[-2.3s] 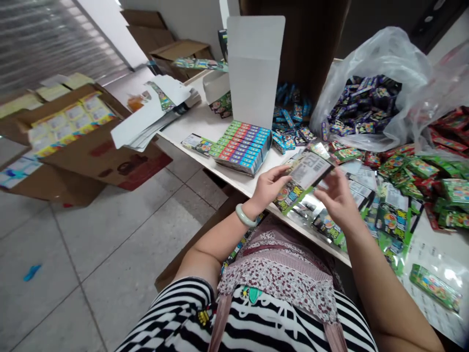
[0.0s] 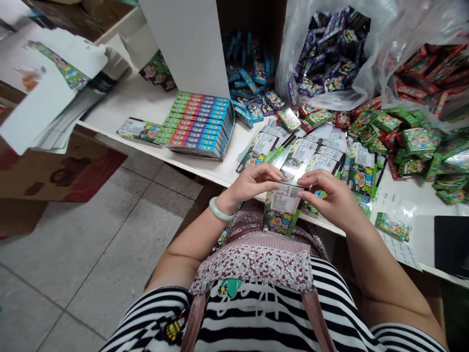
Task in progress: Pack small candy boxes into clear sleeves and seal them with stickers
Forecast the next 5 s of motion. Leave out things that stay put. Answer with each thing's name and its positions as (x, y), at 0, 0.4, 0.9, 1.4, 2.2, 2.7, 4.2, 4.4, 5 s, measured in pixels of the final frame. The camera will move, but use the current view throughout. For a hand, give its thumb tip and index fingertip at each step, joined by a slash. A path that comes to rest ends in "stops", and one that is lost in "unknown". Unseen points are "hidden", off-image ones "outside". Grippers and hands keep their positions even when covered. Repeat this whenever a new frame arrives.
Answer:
clear sleeve with printed card: (282, 208) (285, 207) (286, 201) (288, 200) (288, 202) (290, 202) (295, 169) (297, 167) (295, 174)
small green candy box: hidden hidden hidden hidden hidden hidden (339, 173) (342, 172) (338, 184)
left hand: (283, 185)/(277, 184) (287, 182)/(285, 178) (280, 170)/(279, 170) (282, 172)/(282, 169) (291, 172)/(289, 176) (297, 178)/(293, 168) (283, 184)/(293, 154) (283, 181)/(293, 151) (278, 188)/(293, 153)
right hand: (296, 190)/(296, 190) (301, 185)/(301, 185) (401, 192)/(395, 187) (410, 203)/(409, 204) (295, 173)/(300, 174) (292, 174)/(293, 169) (356, 177)/(343, 171) (342, 181)/(351, 162) (344, 199)/(332, 174)

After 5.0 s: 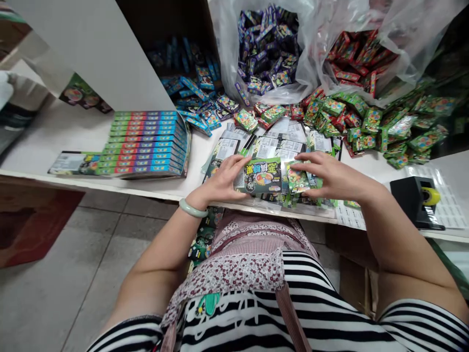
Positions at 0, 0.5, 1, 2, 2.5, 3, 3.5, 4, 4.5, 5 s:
clear sleeve with printed card: (260, 176) (259, 176) (266, 177) (238, 159) (229, 156) (241, 170) (241, 173) stops
small red candy box: hidden hidden hidden (261, 111) (267, 115) (266, 156) (268, 164) (270, 168) (271, 168) (269, 159)
left hand: (247, 193)/(252, 156) (247, 196)/(249, 157) (252, 199)/(256, 161) (236, 181)/(224, 144) (230, 178)/(216, 143) (237, 193)/(233, 155) (235, 193)/(232, 157) (235, 196)/(235, 159) stops
right hand: (305, 191)/(290, 170) (298, 191)/(284, 171) (286, 194)/(277, 161) (258, 116)/(267, 105) (268, 115)/(266, 112) (277, 169)/(273, 169) (276, 178)/(266, 166) (275, 180)/(263, 168) (274, 178)/(268, 166) (272, 173)/(267, 158)

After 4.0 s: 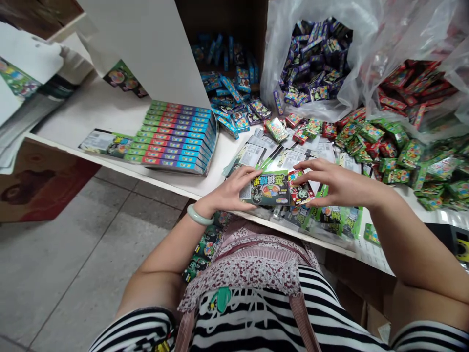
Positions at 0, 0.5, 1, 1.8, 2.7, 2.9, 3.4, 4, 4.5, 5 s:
clear sleeve with printed card: (267, 188) (269, 191) (268, 187) (270, 180) (244, 168) (251, 172) (264, 182) (272, 189) (248, 176) (225, 176)
small red candy box: (300, 189) (301, 189) (302, 180) (289, 174) hidden hidden hidden hidden hidden hidden
small purple candy box: hidden hidden hidden hidden (297, 97) (305, 157) (320, 173) (295, 186) hidden hidden
left hand: (255, 207)/(264, 170) (255, 211)/(267, 175) (256, 209)/(266, 172) (259, 204)/(262, 166) (241, 186)/(236, 151) (246, 193)/(245, 157) (256, 203)/(260, 166) (259, 211)/(266, 172) (246, 201)/(240, 161) (225, 202)/(212, 164)
right hand: (305, 203)/(293, 187) (303, 201)/(298, 185) (303, 195)/(300, 178) (286, 200)/(286, 170) (300, 101)/(300, 97) (314, 153)/(311, 150) (314, 183)/(316, 161) (292, 206)/(283, 173) (277, 150)/(271, 143) (236, 127)/(239, 127)

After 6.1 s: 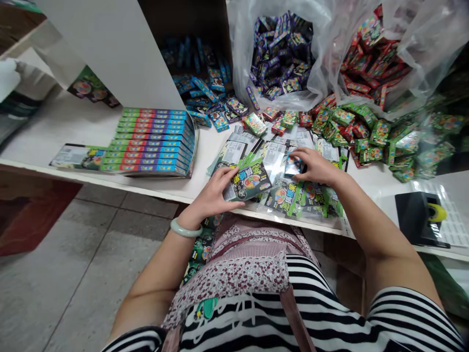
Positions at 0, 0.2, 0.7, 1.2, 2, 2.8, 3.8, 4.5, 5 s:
clear sleeve with printed card: (248, 182) (249, 181) (256, 189) (254, 184) (263, 200) (265, 215) (263, 220) (262, 220) (264, 210)
small blue candy box: (295, 165) (296, 174) (285, 182) (284, 179) (271, 178) (266, 186) (265, 194) (261, 193) hidden
left hand: (243, 204)/(241, 167) (243, 204)/(240, 166) (247, 211)/(251, 172) (248, 210)/(247, 169) (260, 199)/(254, 170) (260, 201)/(256, 183) (260, 188)/(253, 189) (257, 197)/(256, 189) (252, 185)/(250, 180)
right hand: (296, 178)/(289, 155) (298, 188)/(284, 162) (291, 194)/(277, 180) (288, 197)/(273, 176) (283, 184)/(288, 163) (282, 186)/(274, 187) (270, 189)/(275, 191) (274, 197)/(273, 196) (347, 175)/(341, 171)

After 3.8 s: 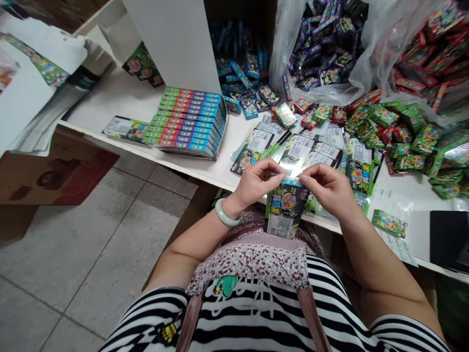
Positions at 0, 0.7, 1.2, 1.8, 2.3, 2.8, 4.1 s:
clear sleeve with printed card: (286, 208) (284, 209) (284, 201) (286, 202) (289, 203) (291, 207) (245, 162)
small blue candy box: (292, 183) (287, 182) hidden hidden hidden hidden (269, 182)
left hand: (289, 176)/(280, 177) (282, 185)/(282, 178) (276, 174)/(275, 169) (278, 175)/(277, 169) (282, 176)/(280, 173) (293, 177)/(290, 178) (248, 187)/(259, 182)
right hand: (298, 179)/(301, 183) (300, 188)/(298, 187) (378, 179)/(371, 174) (389, 192)/(389, 192) (403, 189)/(409, 191) (301, 177)/(305, 178) (270, 153)/(267, 167)

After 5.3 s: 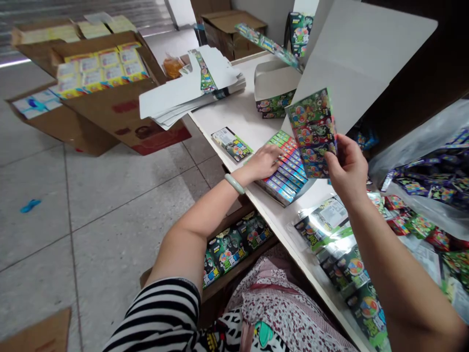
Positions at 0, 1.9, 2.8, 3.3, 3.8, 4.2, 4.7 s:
clear sleeve with printed card: (314, 134) (303, 133) (283, 154) (283, 158) hidden hidden hidden
small green candy box: (309, 106) (299, 111) hidden hidden hidden hidden hidden
small red candy box: (313, 130) (303, 131) hidden hidden hidden hidden hidden
small purple candy box: (317, 152) (305, 149) hidden hidden hidden hidden hidden
small blue candy box: (320, 169) (306, 165) hidden hidden hidden hidden hidden
left hand: (279, 162)/(283, 158) (281, 165)/(284, 162) (274, 136)/(273, 140) (271, 146)/(274, 145) (274, 151)/(273, 139) (277, 157)/(276, 143) unknown
right hand: (325, 153)/(330, 132) (312, 149)/(316, 126) (299, 159)/(288, 147) (284, 165)/(281, 155) (275, 179)/(282, 158) (274, 185)/(281, 165) (409, 66)/(368, 86)

